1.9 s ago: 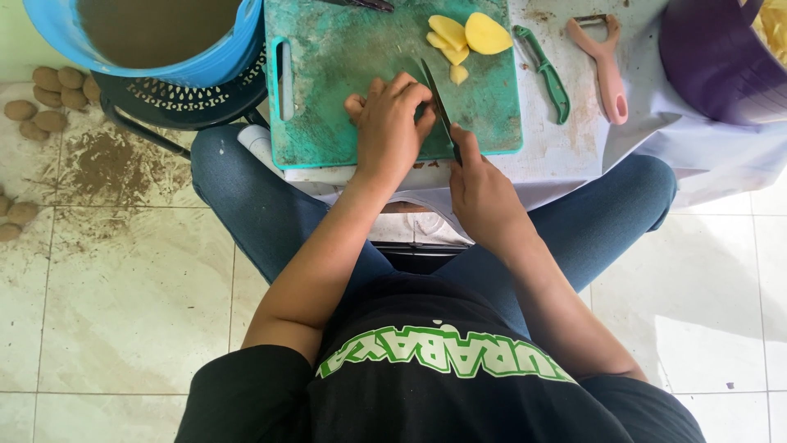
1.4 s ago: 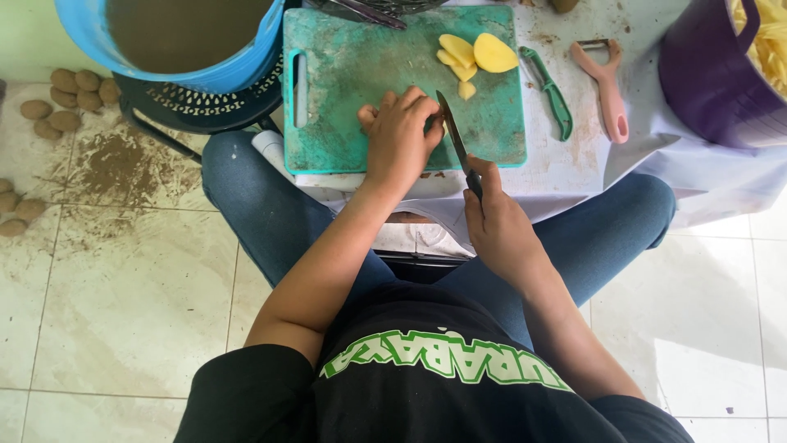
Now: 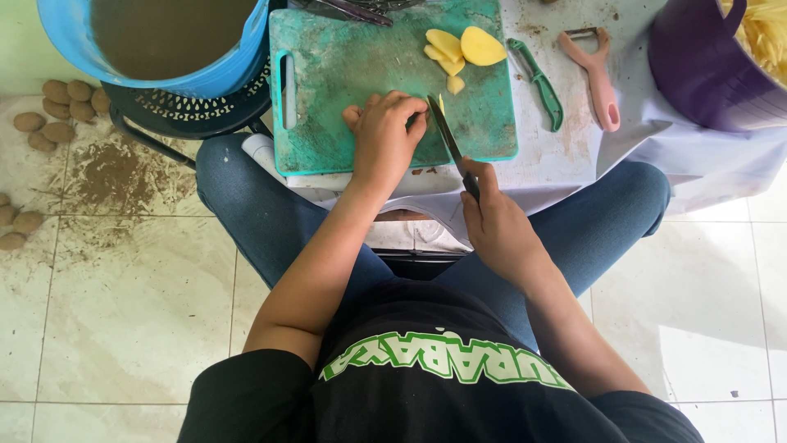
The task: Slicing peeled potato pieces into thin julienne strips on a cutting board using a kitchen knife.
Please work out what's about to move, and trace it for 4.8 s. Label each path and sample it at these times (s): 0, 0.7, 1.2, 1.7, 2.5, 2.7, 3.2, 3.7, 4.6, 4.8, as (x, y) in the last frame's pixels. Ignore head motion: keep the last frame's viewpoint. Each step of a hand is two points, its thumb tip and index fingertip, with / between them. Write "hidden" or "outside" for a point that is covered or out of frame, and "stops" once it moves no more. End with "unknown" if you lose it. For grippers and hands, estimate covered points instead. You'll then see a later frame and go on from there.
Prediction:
black-handled kitchen knife: (455, 153) (449, 146) (450, 132) (449, 135) (449, 141) (442, 130) (452, 138) (445, 134) (450, 138) (444, 128)
right hand: (469, 195)/(466, 166) (463, 184)/(456, 158) (462, 167)/(457, 136) (460, 175)/(455, 143) (461, 179)/(454, 147) (457, 168)/(447, 135) (464, 176)/(458, 143) (459, 170)/(451, 140) (462, 171)/(457, 141) (459, 167)/(454, 127)

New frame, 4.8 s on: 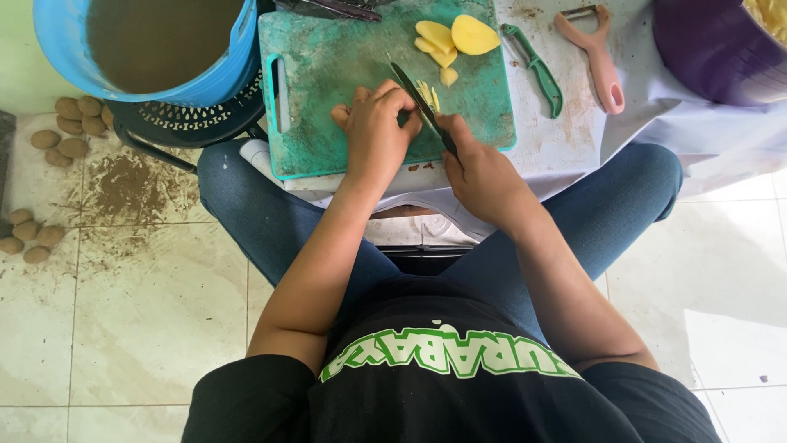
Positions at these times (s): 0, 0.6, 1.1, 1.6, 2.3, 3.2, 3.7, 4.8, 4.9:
black-handled kitchen knife: (433, 123) (467, 141) (467, 156) (459, 156) outside outside (727, 170) (488, 153) (498, 143)
small potato piece: (448, 76) (448, 76) (448, 76) (448, 76) (448, 76) (448, 76) (448, 76) (428, 89) (427, 89)
left hand: (419, 115)/(411, 115) (406, 108)/(404, 103) (396, 114)/(407, 86) (384, 108)/(386, 68) (394, 114)/(386, 77) (391, 113)/(388, 80) (392, 114)/(389, 82) (396, 111)/(400, 101) (397, 110)/(401, 103)
right hand: (450, 161)/(443, 121) (477, 175)/(472, 138) (478, 178)/(475, 145) (481, 172)/(467, 143) (775, 129)/outside outside (743, 202)/(726, 196) (513, 175)/(504, 161) (521, 164)/(514, 151)

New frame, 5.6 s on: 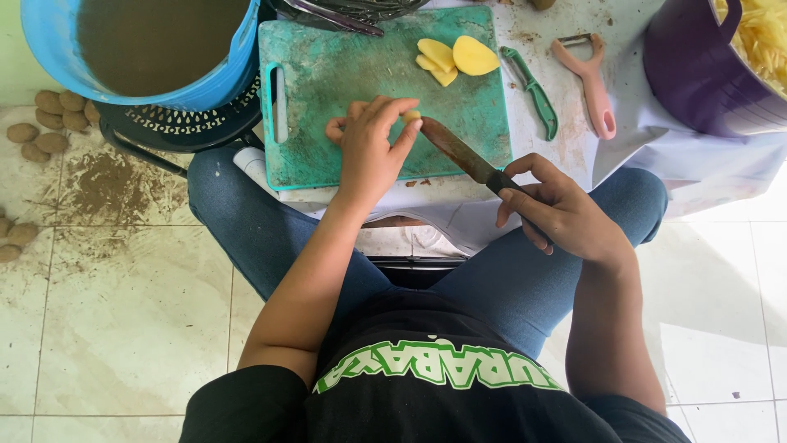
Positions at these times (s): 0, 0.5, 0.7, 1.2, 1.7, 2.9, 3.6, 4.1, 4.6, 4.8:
black-handled kitchen knife: (482, 172) (468, 162) (456, 155) (454, 148) (440, 145) (444, 151) (438, 157) (429, 141) stops
left hand: (424, 121)/(419, 104) (389, 121)/(394, 95) (391, 120)/(397, 93) (401, 122)/(400, 97) (409, 120)/(408, 113) (405, 117)/(403, 115) (405, 120)/(403, 118) stops
right hand: (511, 195)/(502, 178) (482, 186)/(484, 162) (471, 181)/(469, 157) (466, 176)/(466, 147) (452, 177)/(444, 140) (454, 185)/(444, 148) (454, 192)/(440, 156) (447, 177)/(430, 143) stops

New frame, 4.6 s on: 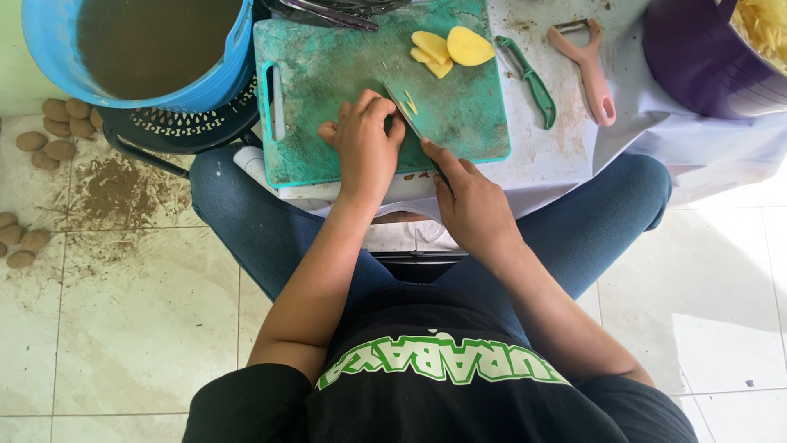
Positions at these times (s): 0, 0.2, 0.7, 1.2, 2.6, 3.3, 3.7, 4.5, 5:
black-handled kitchen knife: (423, 140) (420, 137) (421, 141) (430, 150) (440, 136) (462, 156) (480, 143) (473, 146) (464, 158)
small potato piece: (408, 105) (409, 104) (409, 106) (404, 109) (406, 108) (408, 106) (422, 95) (416, 90) (408, 113)
left hand: (398, 119)/(395, 116) (398, 121)/(394, 116) (398, 120)/(392, 116) (397, 121)/(392, 119) (396, 117)/(396, 113) (402, 114)/(402, 113) (395, 112)/(397, 110) (377, 109)/(385, 88) (385, 123)/(397, 119)
right hand: (441, 178)/(424, 143) (440, 176)/(421, 138) (440, 178)/(423, 142) (445, 182)/(430, 150) (449, 168)/(440, 131) (488, 169)/(470, 147) (505, 155)/(489, 129) (502, 159)/(481, 136) (490, 170)/(471, 148)

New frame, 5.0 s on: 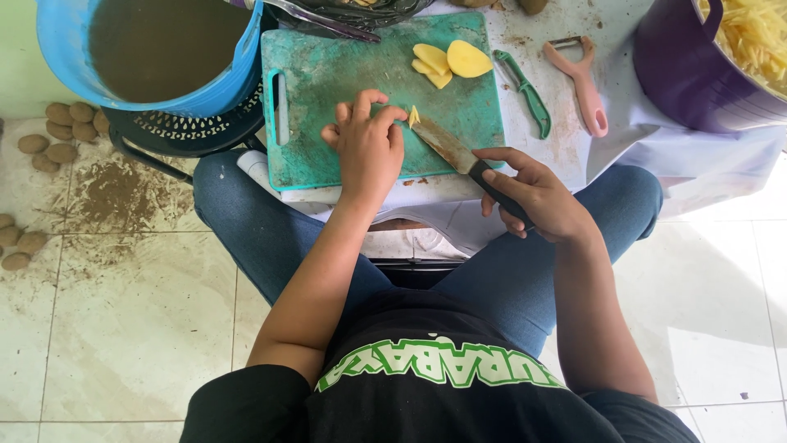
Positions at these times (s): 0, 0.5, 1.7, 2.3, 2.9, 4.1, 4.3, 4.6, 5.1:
black-handled kitchen knife: (467, 162) (579, 127) (767, 165) (785, 167) outside (703, 87) (683, 79) (536, 88) (508, 122)
small potato piece: (413, 117) (539, 44) outside hidden hidden hidden hidden hidden hidden
right hand: (493, 176)/(475, 153) (608, 161)/(601, 125) (776, 195)/(754, 179) (764, 209)/outside outside unknown

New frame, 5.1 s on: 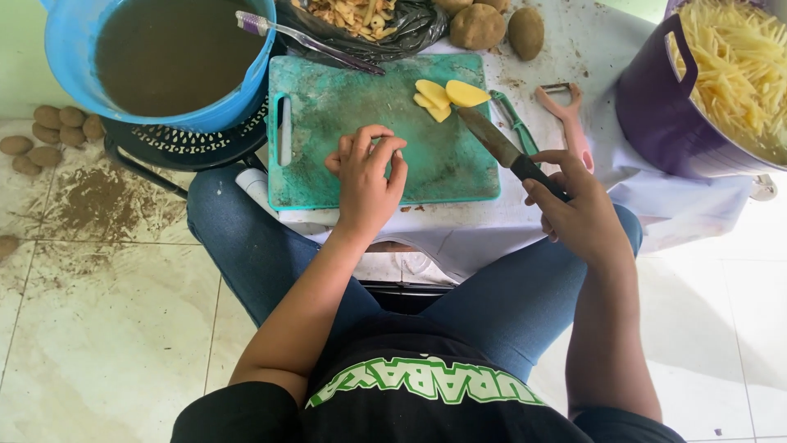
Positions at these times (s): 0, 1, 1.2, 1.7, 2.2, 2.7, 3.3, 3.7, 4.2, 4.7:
black-handled kitchen knife: (510, 156) (459, 139) (477, 124) (477, 126) (478, 126) (472, 126) (458, 143) (443, 162) (480, 148) (446, 178)
oval potato slice: (432, 92) (393, 98) (400, 93) (417, 94) (415, 118) (415, 107) (408, 111) (385, 142) (406, 137) (404, 139)
stacked thin potato slices: (434, 110) (413, 107) (429, 98) (429, 98) (429, 98) (429, 98) (423, 102) (421, 97) (428, 87) (433, 91)
left hand: (396, 151)/(404, 150) (396, 145)/(396, 132) (412, 130)/(400, 107) (402, 104)/(401, 102) (424, 107)/(399, 124) (416, 89)/(398, 122) (402, 89)/(393, 116) (390, 126)/(367, 142) (411, 119)/(385, 126) (403, 158)/(391, 127)
right hand: (530, 184)/(533, 159) (478, 169)/(480, 143) (488, 163)/(496, 141) (483, 166)/(496, 142) (483, 163)/(496, 141) (479, 164)/(491, 143) (471, 179)/(477, 157) (465, 193)/(468, 171) (496, 182)/(502, 159) (456, 215)/(463, 187)

